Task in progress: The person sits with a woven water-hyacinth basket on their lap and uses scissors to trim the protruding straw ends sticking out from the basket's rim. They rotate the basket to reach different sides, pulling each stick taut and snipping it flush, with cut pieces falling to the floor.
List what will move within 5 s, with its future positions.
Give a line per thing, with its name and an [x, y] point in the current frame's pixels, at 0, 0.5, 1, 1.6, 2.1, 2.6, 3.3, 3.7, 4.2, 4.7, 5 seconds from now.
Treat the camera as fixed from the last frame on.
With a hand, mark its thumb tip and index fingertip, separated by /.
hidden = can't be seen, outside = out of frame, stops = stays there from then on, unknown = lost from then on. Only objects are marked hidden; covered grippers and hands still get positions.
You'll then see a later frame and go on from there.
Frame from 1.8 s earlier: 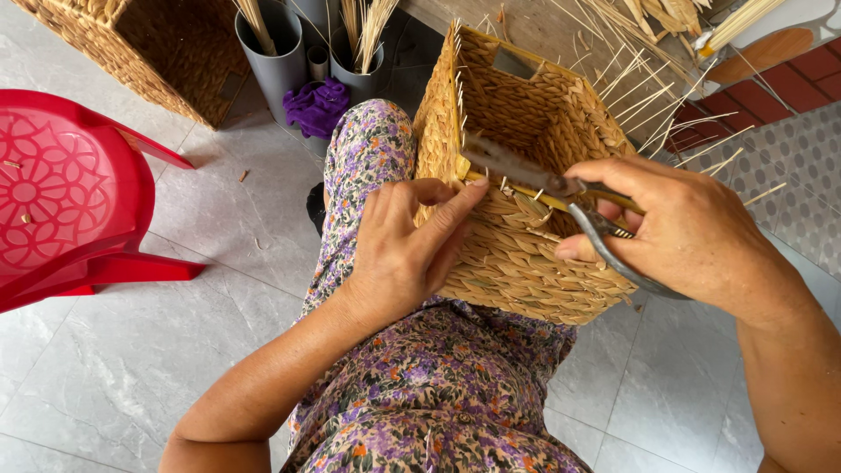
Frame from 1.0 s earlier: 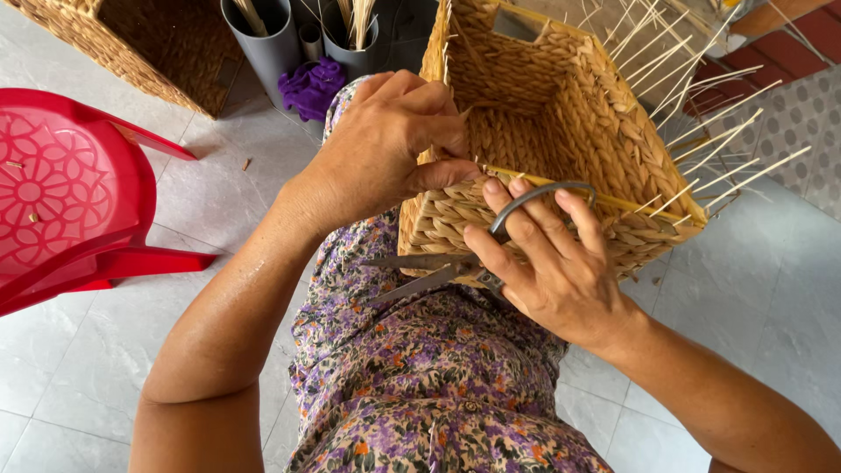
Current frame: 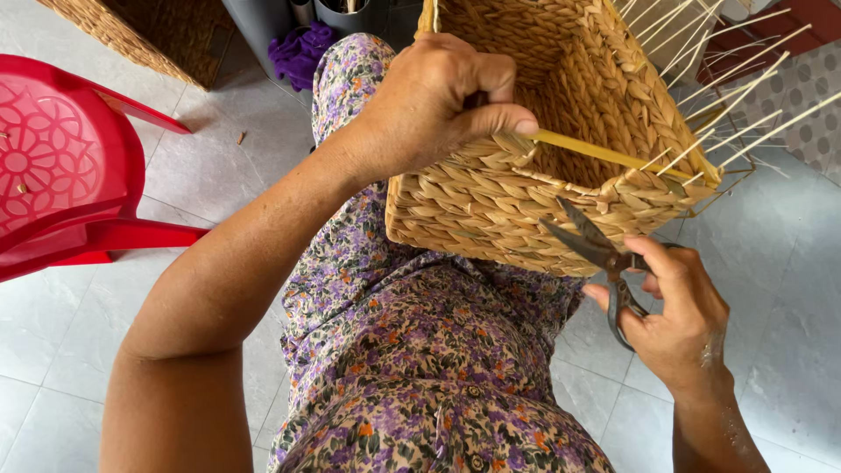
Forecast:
woven basket with yellow rim: [552, 138] [552, 141] [555, 137] [558, 140] [543, 137] [541, 140] [547, 127] [571, 127] [551, 127] [554, 125] [567, 126]
metal scissors: [612, 265] [587, 268] [582, 260] [566, 254] [618, 263] [613, 252] [684, 258] [735, 230] [719, 230] [701, 223] [696, 223]
left hand: [535, 126]/[487, 111] [453, 223]/[475, 202] [465, 222]/[473, 204] [476, 228]/[484, 212] [499, 232]/[504, 213] [521, 220]/[520, 211] [531, 288]/[541, 262] [641, 159]/[650, 111] [674, 157]/[671, 144] [678, 161]/[680, 143] [710, 126]/[707, 109]
right hand: [587, 287]/[634, 235] [576, 289]/[600, 246] [591, 287]/[580, 240] [575, 269]/[551, 243] [614, 280]/[627, 244] [622, 259]/[605, 228] [652, 299]/[686, 237] [704, 285]/[743, 205] [694, 288]/[719, 207] [679, 274]/[702, 193] [676, 275]/[703, 197]

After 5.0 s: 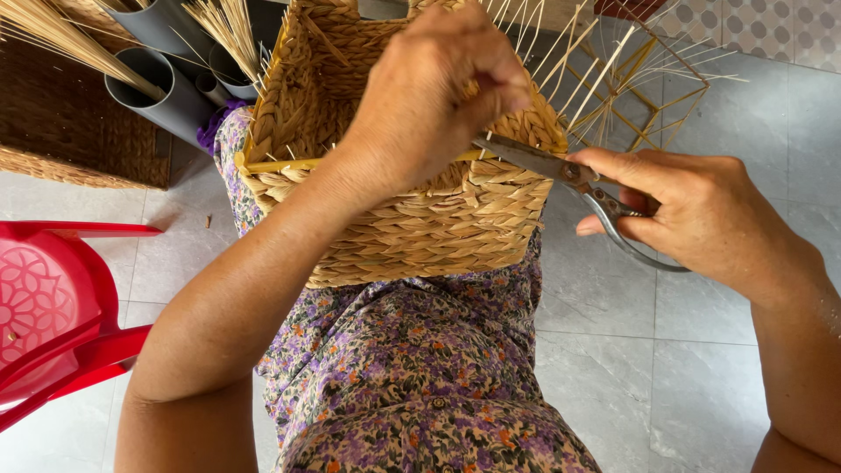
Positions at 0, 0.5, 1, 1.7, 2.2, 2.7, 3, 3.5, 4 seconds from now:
metal scissors: [583, 181] [599, 211] [563, 192] [559, 184] [515, 258] [507, 222] [486, 223] [588, 234] [560, 245]
left hand: [527, 98]/[515, 86] [477, 154]/[476, 139] [488, 161]/[473, 155] [477, 80]/[474, 60] [493, 161]/[468, 164] [510, 169]/[470, 173] [498, 164]/[488, 152] [522, 164]/[515, 155] [465, 222]/[442, 205]
right hand: [586, 235]/[579, 155] [593, 268]/[602, 193] [550, 218]/[549, 166] [554, 215]/[566, 161] [517, 231]/[511, 228] [515, 214]/[485, 203] [510, 222]/[485, 200] [538, 246]/[575, 211] [533, 259]/[573, 227]

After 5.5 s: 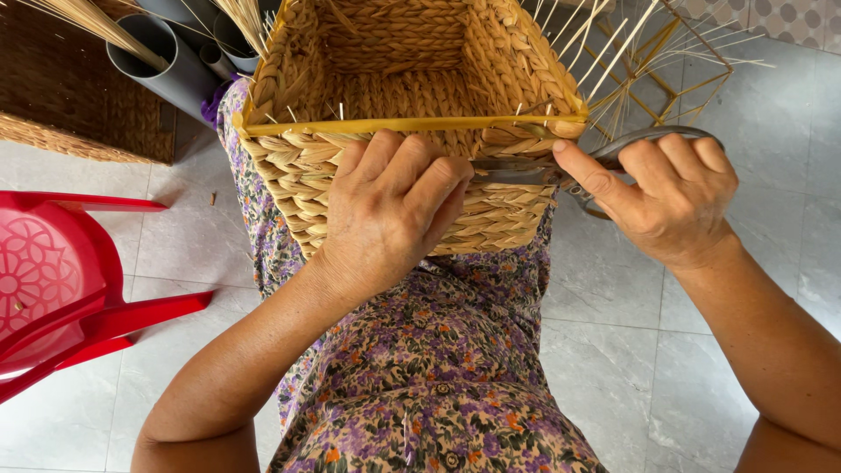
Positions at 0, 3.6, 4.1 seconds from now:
woven basket with yellow rim: [410, 116] [372, 52] [352, 24]
metal scissors: [572, 173] [540, 114] [577, 147]
left hand: [459, 183]/[459, 168] [412, 103]/[403, 80] [429, 147]/[425, 128]
right hand: [588, 155]/[557, 148] [491, 146]/[503, 117] [543, 190]/[591, 127]

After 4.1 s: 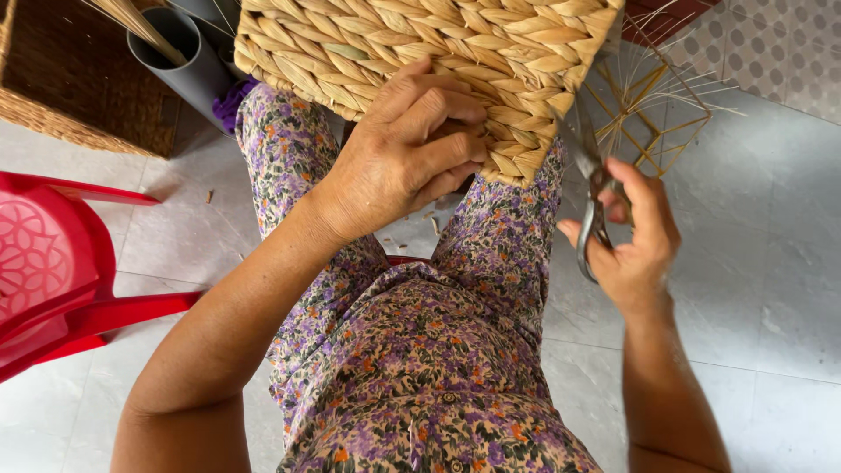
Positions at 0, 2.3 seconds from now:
woven basket with yellow rim: [434, 59] [467, 49]
metal scissors: [595, 181] outside
right hand: [559, 217]/[610, 165] outside

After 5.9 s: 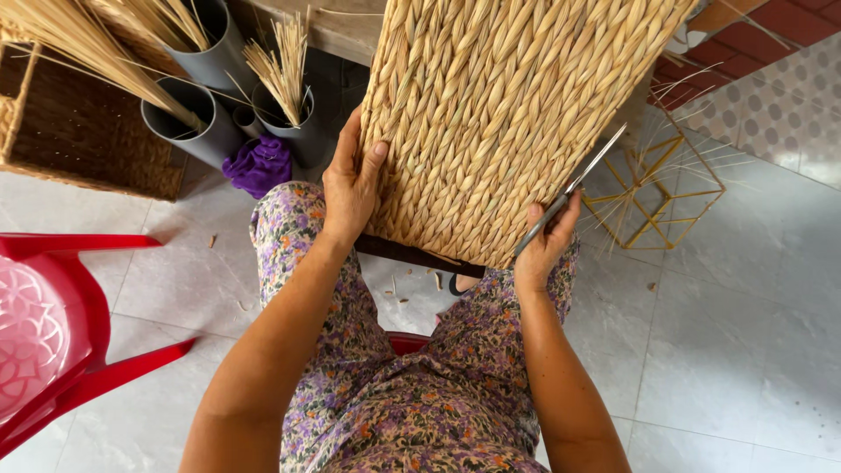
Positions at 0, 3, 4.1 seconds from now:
woven basket with yellow rim: [499, 118] [477, 166] [435, 251]
metal scissors: [568, 192] [580, 260] [613, 332]
left hand: [392, 111]/[371, 63] [194, 76]/[240, 124] [286, 243]/[260, 197]
right hand: [535, 190]/[583, 168] [565, 242]/[597, 211] [563, 336]/[597, 312]

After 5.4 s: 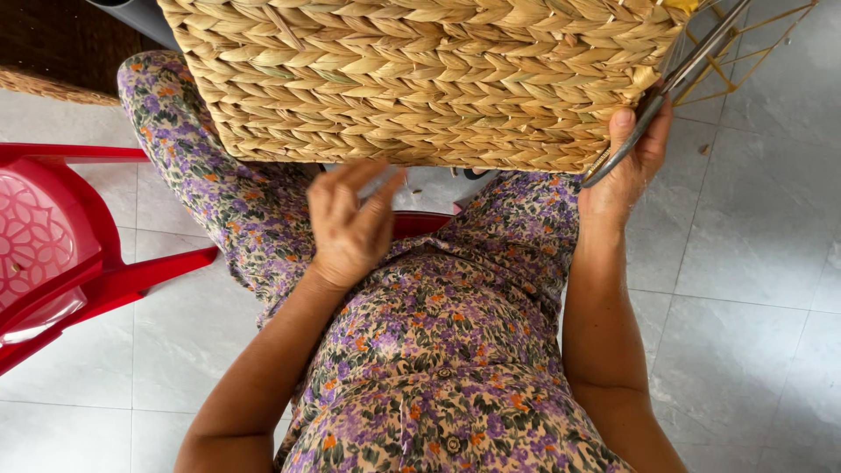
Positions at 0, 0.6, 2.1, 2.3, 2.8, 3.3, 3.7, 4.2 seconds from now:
woven basket with yellow rim: [427, 72] [424, 71] [424, 54] [421, 55] [416, 53] [410, 37] [415, 6] [418, 1]
metal scissors: [664, 89] [660, 91] [662, 84] [662, 85] [659, 84] [665, 72] [732, 72] outside
left hand: [381, 185]/[400, 154] [438, 190]/[446, 146] [458, 143]/[470, 69] [461, 140]/[468, 70] [460, 128]/[464, 70] [475, 127]/[485, 71] outside outside
right hand: [625, 99]/[667, 60] [626, 99]/[664, 61] [627, 92]/[662, 54] [625, 91]/[659, 54] [625, 92]/[658, 55] [623, 95]/[660, 54] [693, 136]/[732, 56] [782, 117]/outside

